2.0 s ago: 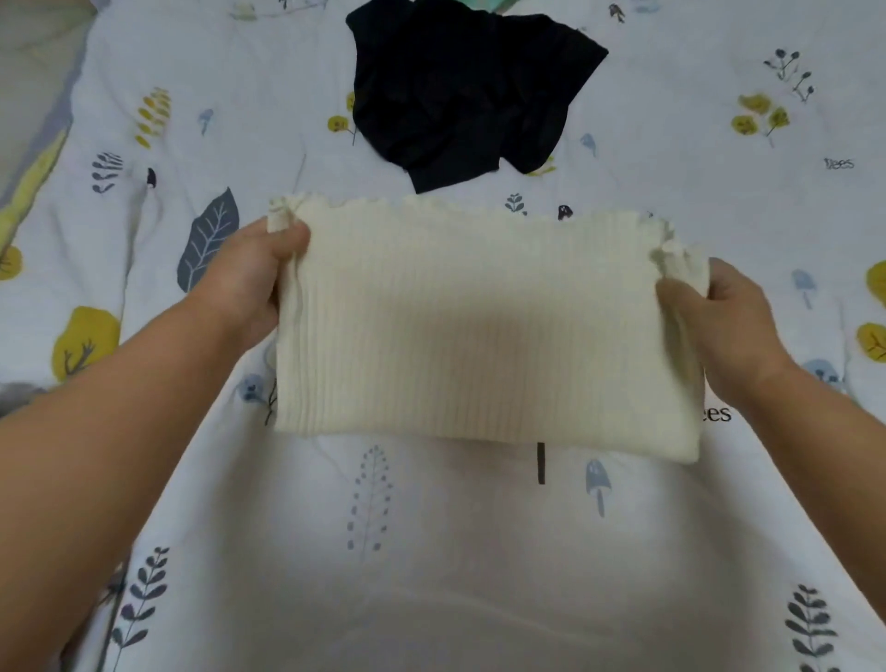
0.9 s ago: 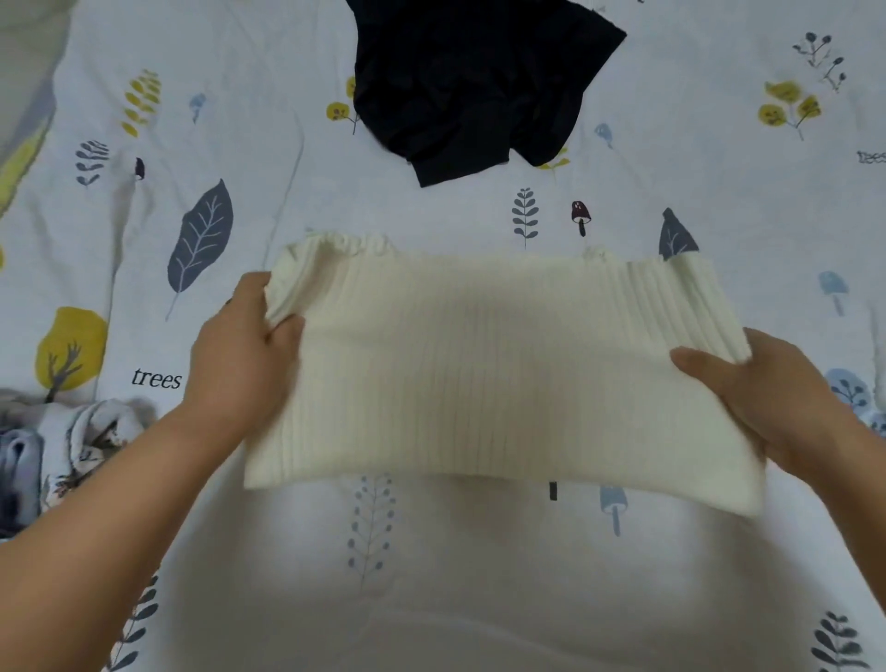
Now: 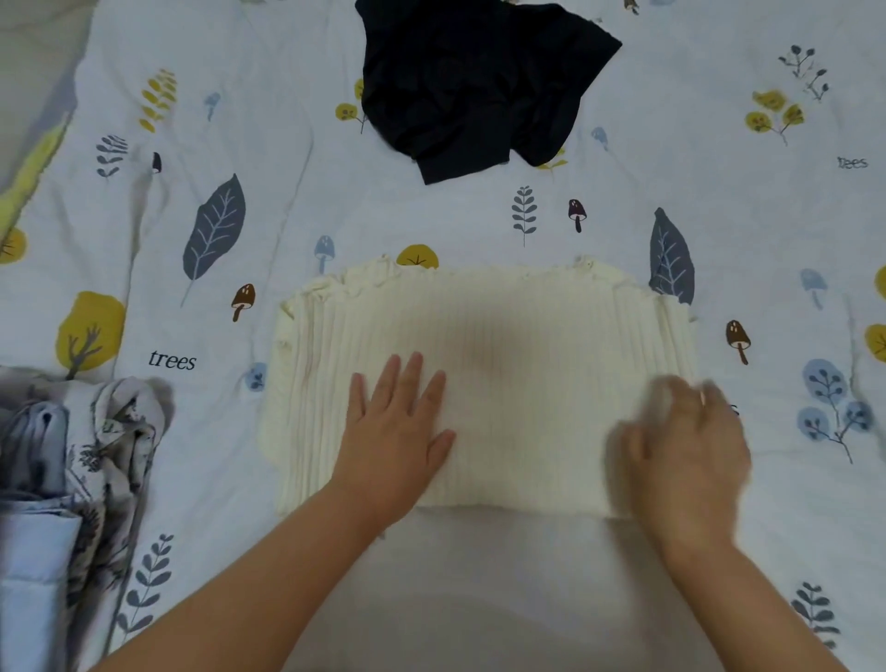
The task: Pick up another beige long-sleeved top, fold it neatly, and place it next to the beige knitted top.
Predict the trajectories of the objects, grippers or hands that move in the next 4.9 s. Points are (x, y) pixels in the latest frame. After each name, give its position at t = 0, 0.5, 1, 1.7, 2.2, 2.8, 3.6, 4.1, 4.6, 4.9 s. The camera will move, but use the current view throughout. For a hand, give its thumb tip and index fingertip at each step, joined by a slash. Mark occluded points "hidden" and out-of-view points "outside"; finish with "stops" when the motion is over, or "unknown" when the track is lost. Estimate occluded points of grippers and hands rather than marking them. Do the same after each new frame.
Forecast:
beige ribbed long-sleeved top: (485, 388) (483, 389) (397, 378) (364, 380) (372, 377) (354, 421) hidden hidden outside outside
left hand: (451, 422)/(437, 360) (419, 425)/(424, 379) (334, 318)/(358, 336) (283, 364)/(278, 292) (345, 386)/(324, 328) (308, 412)/(265, 323) unknown
right hand: (629, 433)/(657, 400) (623, 422)/(619, 403) (337, 463)/(326, 383) (413, 379)/(416, 375) (379, 419)/(417, 370) (393, 417)/(436, 351) unknown

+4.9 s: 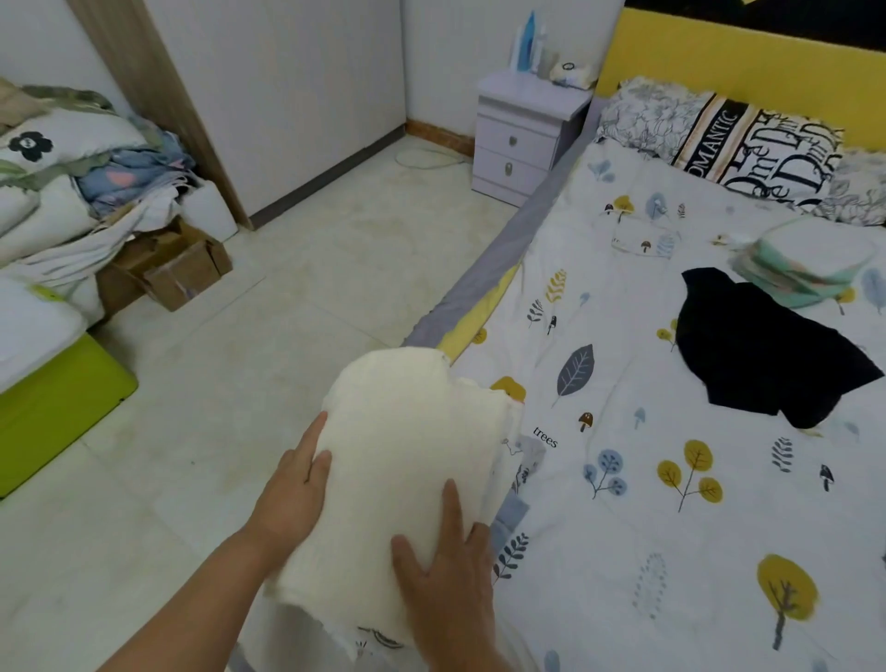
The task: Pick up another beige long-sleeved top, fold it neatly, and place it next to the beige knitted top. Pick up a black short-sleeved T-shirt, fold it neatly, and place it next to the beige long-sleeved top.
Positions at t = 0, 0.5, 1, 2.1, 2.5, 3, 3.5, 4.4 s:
black short-sleeved T-shirt: (768, 349) (768, 349) (768, 349) (768, 349) (813, 380) outside outside outside
left hand: (327, 444)/(326, 406) (355, 421)/(348, 381) (657, 429)/(662, 417) (715, 412)/(738, 401) (793, 447)/(805, 462) (879, 401)/outside outside unknown
right hand: (396, 527)/(457, 467) (458, 519)/(478, 477) (738, 552)/(716, 527) (777, 469)/(777, 451) (774, 471)/(817, 434) outside unknown

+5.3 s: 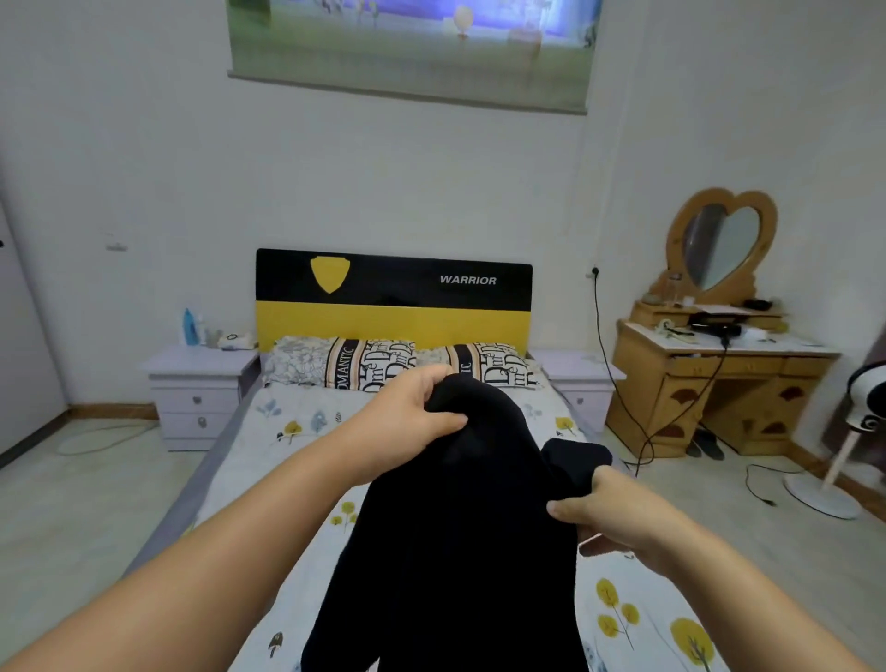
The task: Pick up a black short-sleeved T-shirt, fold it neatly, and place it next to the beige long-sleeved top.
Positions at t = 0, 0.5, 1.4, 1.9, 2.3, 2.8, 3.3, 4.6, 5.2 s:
black short-sleeved T-shirt: (468, 540) (426, 538) (427, 579) (438, 559) (416, 585) (436, 546) (458, 569) outside outside
left hand: (466, 416)/(484, 398) (459, 427)/(445, 421) (343, 528)/(337, 514) (317, 457)/(302, 455) (321, 493)/(301, 485) (294, 422)/(287, 430) (315, 452)/(309, 455) (342, 619)/(327, 620) (377, 636)/(375, 603)
right hand: (546, 509)/(555, 508) (470, 442)/(477, 445) (523, 491)/(558, 513) (569, 487)/(572, 488) (588, 475)/(583, 470) (593, 412)/(572, 423) (592, 416)/(592, 440) (467, 600)/(484, 585) (439, 638)/(445, 600)

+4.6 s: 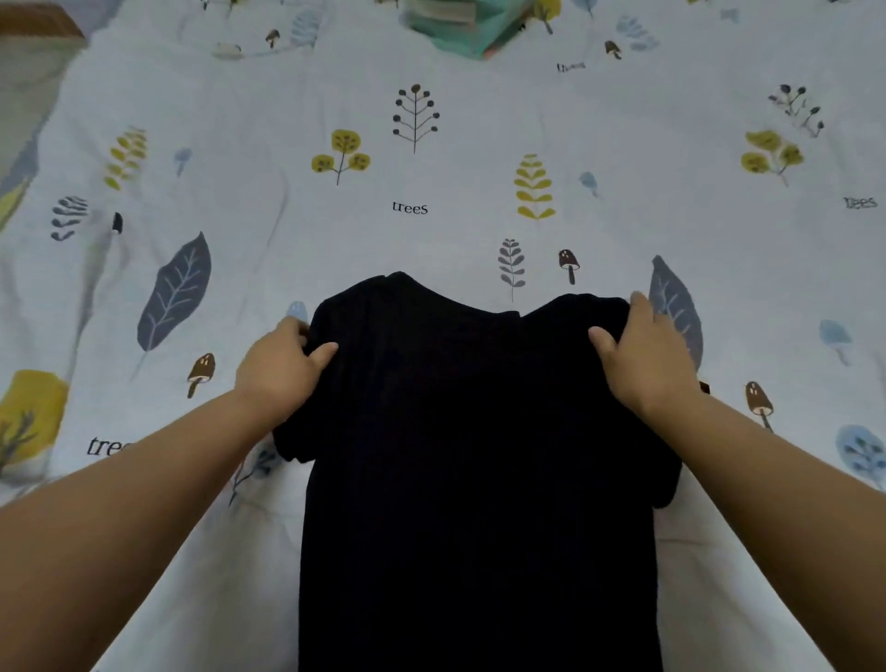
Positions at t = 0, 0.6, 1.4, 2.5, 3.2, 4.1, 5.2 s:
black short-sleeved T-shirt: (480, 485) (476, 465) (486, 600) (479, 494) (482, 486) (484, 469) (489, 571)
left hand: (332, 342)/(308, 338) (401, 379)/(395, 321) outside (267, 385)/(233, 359) (470, 373)/(460, 385) (351, 287)/(316, 259) outside
right hand: (594, 329)/(632, 304) (529, 395)/(547, 328) outside (678, 355)/(714, 336) (519, 369)/(525, 353) (571, 282)/(610, 236) outside

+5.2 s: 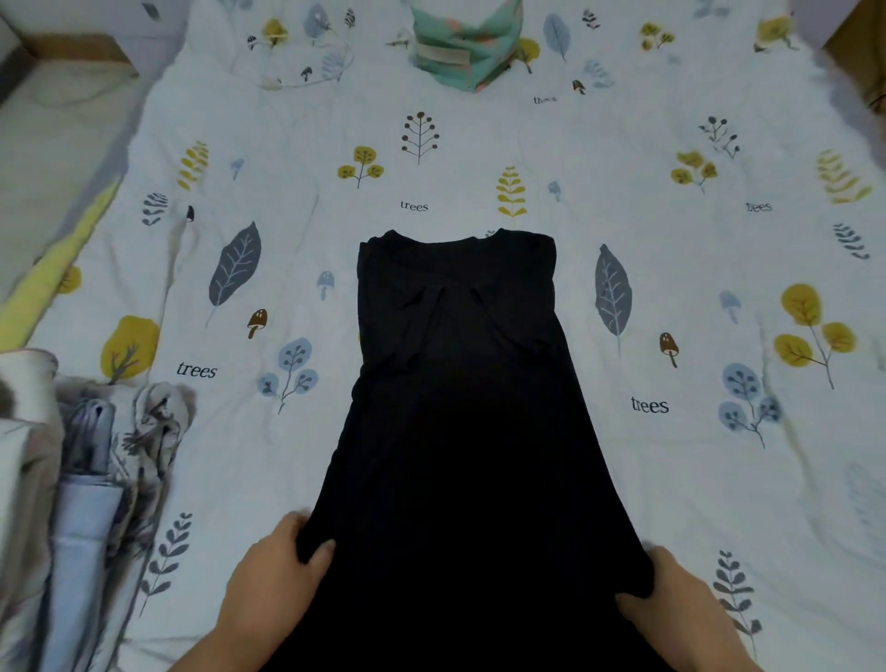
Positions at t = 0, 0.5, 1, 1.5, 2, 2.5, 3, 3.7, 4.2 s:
black short-sleeved T-shirt: (468, 464) (468, 490) (467, 486) (465, 458) (464, 380) (470, 340) (468, 337) (465, 449) (460, 458)
left hand: (331, 536)/(322, 521) (400, 612)/(397, 561) (318, 645)/(379, 610) (381, 613)/(409, 556) (379, 324)/(395, 342) (388, 243)/(407, 252) (406, 344)/(356, 342) (379, 412)/(347, 373) (310, 313)/(299, 307)
right hand: (618, 585)/(621, 548) (542, 612)/(521, 554) (586, 656)/(556, 607) (598, 613)/(556, 596) (547, 364)/(534, 364) (549, 253)/(538, 239) (533, 346)/(569, 341) (555, 441)/(589, 425) (572, 340)/(590, 318)

